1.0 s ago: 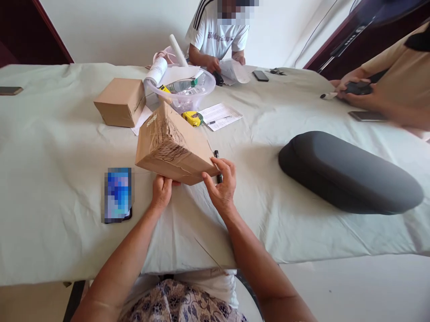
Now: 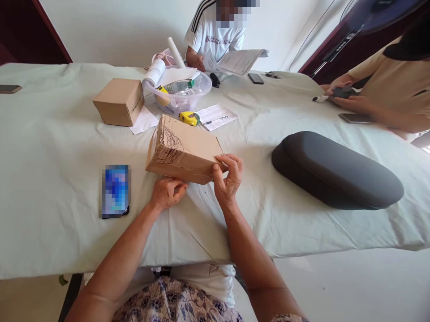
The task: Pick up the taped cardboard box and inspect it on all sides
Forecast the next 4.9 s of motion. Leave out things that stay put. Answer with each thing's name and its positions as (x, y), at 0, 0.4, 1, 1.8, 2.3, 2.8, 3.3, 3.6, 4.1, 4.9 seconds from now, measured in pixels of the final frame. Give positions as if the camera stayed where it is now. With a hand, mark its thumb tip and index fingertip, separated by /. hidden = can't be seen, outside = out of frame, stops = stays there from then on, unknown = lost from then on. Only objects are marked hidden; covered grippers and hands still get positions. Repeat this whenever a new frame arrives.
taped cardboard box with scribbles: (184, 152) (173, 152) (179, 155) (178, 153) (172, 152) (164, 148) (165, 147) (170, 152) (167, 151) (171, 154)
left hand: (185, 184)/(182, 190) (173, 181)/(176, 175) (180, 171)/(152, 154) (172, 168)/(157, 158) (151, 165)/(148, 160) (137, 163)/(137, 160) (136, 161)/(135, 158) (143, 162)/(130, 153) (140, 159)/(120, 152) (159, 170)/(150, 149)
right hand: (214, 164)/(212, 159) (199, 170)/(194, 166) (194, 171)/(200, 171) (210, 164)/(209, 163) (199, 166)/(202, 156) (190, 170)/(195, 158) (194, 170)/(197, 161) (191, 169)/(198, 172) (186, 177)/(192, 180) (180, 202)/(168, 195)

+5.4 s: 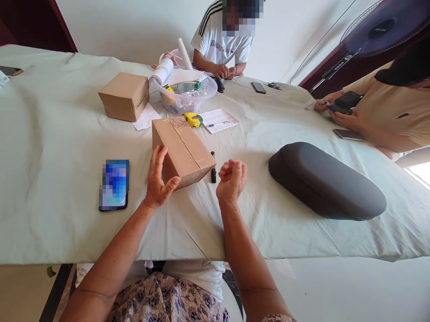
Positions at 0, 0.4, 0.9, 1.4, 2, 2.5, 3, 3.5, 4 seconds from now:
taped cardboard box with scribbles: (181, 152) (185, 155) (186, 147) (185, 147) (182, 143) (188, 142) (182, 141) (178, 150) (188, 151)
left hand: (177, 180)/(165, 148) (185, 186)/(169, 154) (185, 184)/(173, 156) (188, 184)/(174, 158) (185, 180)/(157, 147) (182, 178)/(162, 148) (167, 163)/(167, 148) (166, 162)/(172, 156) (187, 170)/(185, 164)
right hand: (239, 161)/(229, 164) (213, 177)/(208, 169) (196, 183)/(209, 163) (204, 178)/(205, 161) (202, 175)/(203, 159) (198, 172)/(203, 157) (182, 175)/(180, 172) (205, 169)/(198, 173) (190, 168)/(216, 150)

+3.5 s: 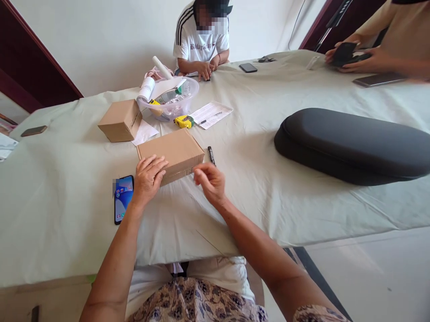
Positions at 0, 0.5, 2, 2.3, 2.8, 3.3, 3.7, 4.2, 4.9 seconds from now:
taped cardboard box with scribbles: (171, 156) (179, 154) (172, 147) (167, 150) (169, 148) (170, 149) (170, 149) (166, 150) (170, 159)
left hand: (163, 169)/(168, 163) (183, 172)/(179, 167) (143, 170)/(143, 164) (149, 171)/(156, 176) (155, 170)/(158, 174) (155, 171)/(158, 174) (155, 172)/(158, 174) (159, 170)/(168, 170) (171, 184)/(174, 182)
right hand: (195, 167)/(192, 172) (185, 169)/(206, 147) (195, 164)/(199, 149) (185, 174)/(187, 157) (192, 180)/(185, 163) (193, 180)/(186, 163) (194, 180)/(186, 164) (197, 166)/(197, 156) (194, 168)/(191, 164)

